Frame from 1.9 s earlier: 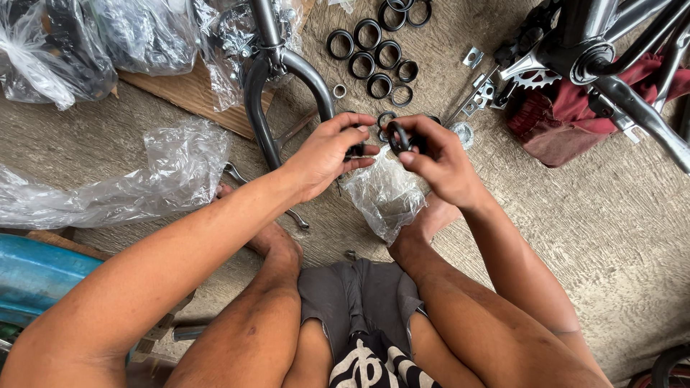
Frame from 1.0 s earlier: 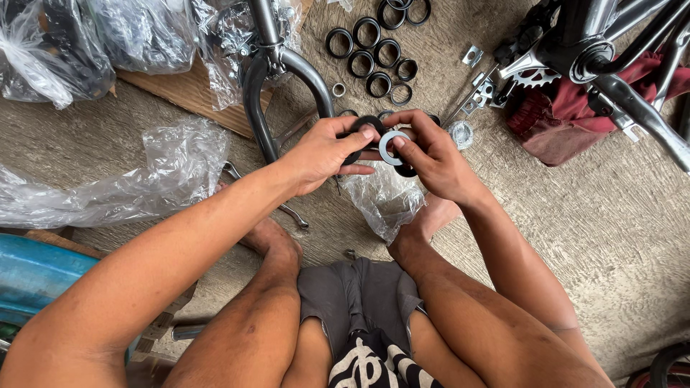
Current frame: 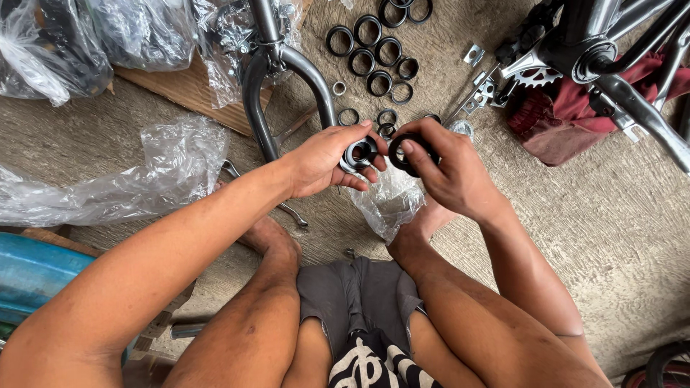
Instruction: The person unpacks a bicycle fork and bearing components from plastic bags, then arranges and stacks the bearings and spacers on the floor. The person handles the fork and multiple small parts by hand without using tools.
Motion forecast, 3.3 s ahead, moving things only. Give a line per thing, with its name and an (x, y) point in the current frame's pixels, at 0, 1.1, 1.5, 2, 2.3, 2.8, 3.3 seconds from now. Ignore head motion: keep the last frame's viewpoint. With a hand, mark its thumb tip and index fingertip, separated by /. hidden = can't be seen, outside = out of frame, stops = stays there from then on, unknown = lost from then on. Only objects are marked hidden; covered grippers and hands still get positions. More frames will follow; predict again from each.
stack of black headset cups and washers: (360, 153) (367, 145) (365, 140) (363, 139) (369, 152) (379, 162) (384, 157)
wide black headset ring: (410, 152) (429, 138) (403, 132) (372, 130) hidden hidden hidden
left hand: (366, 122)/(383, 152) (381, 142)/(382, 143) (378, 142)/(374, 138) (360, 111)/(389, 119) (373, 146)/(391, 136) (385, 173)/(396, 152) (395, 180)/(396, 151)
right hand: (401, 147)/(396, 139) (423, 133)/(425, 120) (417, 140)/(416, 119) (374, 166)/(382, 147) (371, 181)/(384, 135) (386, 192)/(380, 140) (387, 191)/(385, 139)

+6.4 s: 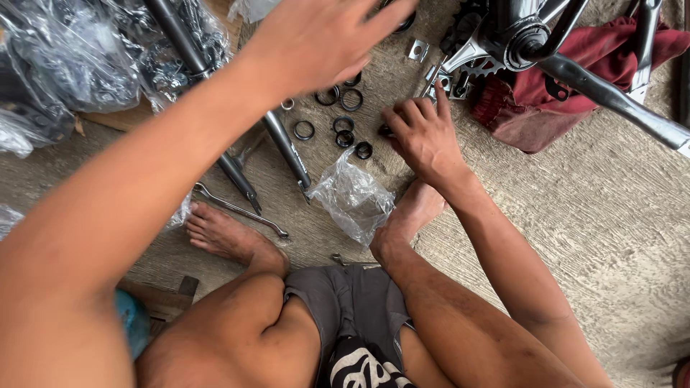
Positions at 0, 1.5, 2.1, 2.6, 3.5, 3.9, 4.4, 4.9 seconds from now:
black bearing ring stack: (327, 94) (290, 140) (294, 136) (297, 135) (296, 145) (295, 139) stops
black bearing ring: (308, 73) (308, 73) (308, 73) (308, 73) (308, 73) (321, 89) hidden hidden
black bearing ring: (282, 57) (282, 57) (282, 57) (282, 57) (282, 57) (282, 57) (282, 57) (300, 71)
left hand: (360, 54)/(396, 2) (267, 98)/(314, 117) (290, 112)/(308, 115) (295, 111)/(313, 115) (299, 122)/(310, 130) (293, 112)/(310, 125) (291, 110)/(309, 126) (283, 107)/(303, 125)
right hand: (381, 134)/(380, 106) (303, 164)/(302, 114) (341, 71)/(332, 25) (329, 75)/(330, 37) (310, 93)/(303, 44) (322, 94)/(324, 66) (295, 83)/(278, 38) (296, 89)/(281, 50)

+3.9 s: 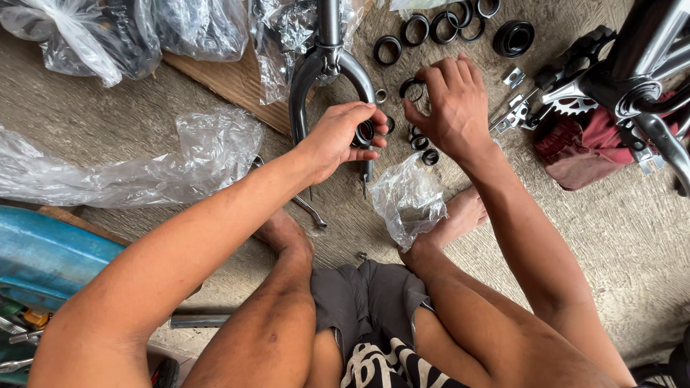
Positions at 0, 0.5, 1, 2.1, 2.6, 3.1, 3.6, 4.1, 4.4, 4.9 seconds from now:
black bearing ring stack: (363, 133) (367, 131) (359, 129) (360, 140) (364, 126) (378, 138) (373, 141) (377, 136) (371, 145) (378, 146)
black bearing ring: (387, 51) (387, 51) (395, 68) hidden hidden hidden hidden hidden hidden hidden
black bearing ring: (415, 29) (415, 29) (415, 29) (413, 48) (376, 123) hidden hidden hidden hidden hidden
thin black bearing ring: (459, 13) (459, 13) (459, 13) (459, 13) (459, 13) (459, 13) (458, 33) (389, 115) (393, 120) (383, 132)
left hand: (371, 105)/(381, 123) (371, 103)/(384, 123) (359, 98)/(373, 121) (378, 117)/(383, 129) (358, 86)/(384, 112) (386, 117)/(406, 126) (379, 121)/(400, 128) (396, 119)/(405, 117) (385, 124)/(401, 121) (396, 140)/(398, 143)
right hand: (404, 95)/(419, 69) (389, 78)/(393, 31) (383, 85)/(385, 43) (411, 64)/(419, 28) (380, 145)/(389, 108) (469, 53)/(487, 32) (452, 38)/(457, 29) (405, 122)/(406, 106) (410, 119)/(407, 113) (402, 133)/(397, 129)

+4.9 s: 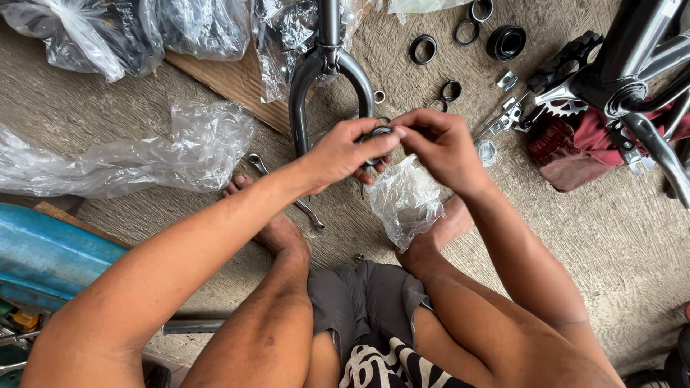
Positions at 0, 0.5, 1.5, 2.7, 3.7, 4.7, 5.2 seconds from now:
black bearing ring stack: (376, 145) (370, 150) (366, 141) (375, 152) (382, 154) (386, 155) (388, 160)
black bearing ring: (423, 50) (421, 50) (378, 139) hidden hidden hidden hidden
left hand: (393, 140)/(395, 144) (388, 150)/(393, 146) (364, 111)/(390, 120) (374, 129)/(395, 124) (380, 112)/(403, 135) (385, 108)/(406, 134) (391, 112)/(409, 141)
right hand: (400, 134)/(394, 130) (418, 68)/(425, 23) (384, 158)/(388, 121) (381, 172)/(383, 127) (386, 179)/(384, 131) (385, 183)/(385, 134) (382, 186)/(382, 140)

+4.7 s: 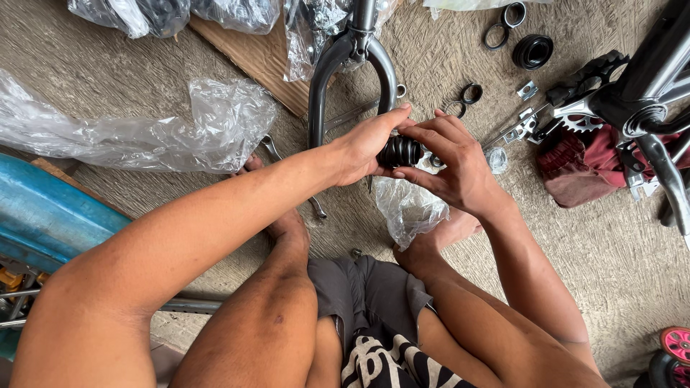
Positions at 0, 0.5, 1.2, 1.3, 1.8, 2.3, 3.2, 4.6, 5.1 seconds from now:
black bearing ring stack: (400, 151) (401, 156) (402, 152) (403, 153) (409, 149) (415, 149) (404, 149) (419, 142) (457, 83)
left hand: (404, 104)/(420, 133) (409, 109)/(422, 140) (416, 126)/(419, 135) (415, 137)/(430, 132) (415, 105)/(437, 129) (407, 130)/(427, 117) (410, 107)/(420, 122) (433, 105)/(434, 115) (411, 85)/(406, 95)
right hand: (397, 179)/(402, 129) (393, 181)/(398, 135) (391, 174)/(404, 135) (394, 174)/(407, 129) (399, 174)/(409, 129) (405, 174)/(413, 129) (389, 172)/(402, 122) (406, 160)/(418, 120) (450, 98)/(467, 66)

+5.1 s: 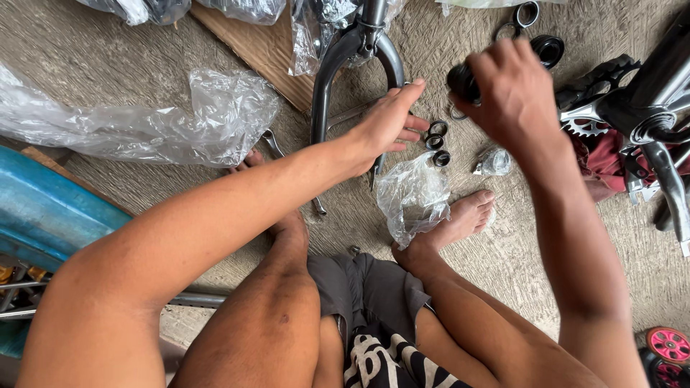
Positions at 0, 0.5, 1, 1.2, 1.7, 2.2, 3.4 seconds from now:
black bearing ring stack: (464, 82) (473, 50) (472, 46) (469, 37) (465, 38) (474, 37) (495, 51)
left hand: (418, 83)/(411, 92) (411, 86)/(412, 99) (458, 60)/(440, 65) (482, 29)/(455, 22) (479, 35)/(448, 28) (504, 18)/(465, 25) (487, 28)/(464, 66)
right hand: (455, 98)/(475, 66) (472, 68)/(487, 29) (462, 67)/(483, 34) (461, 56)/(472, 28) (464, 53)/(469, 15) (473, 60)/(481, 10) (482, 29)/(488, 27)

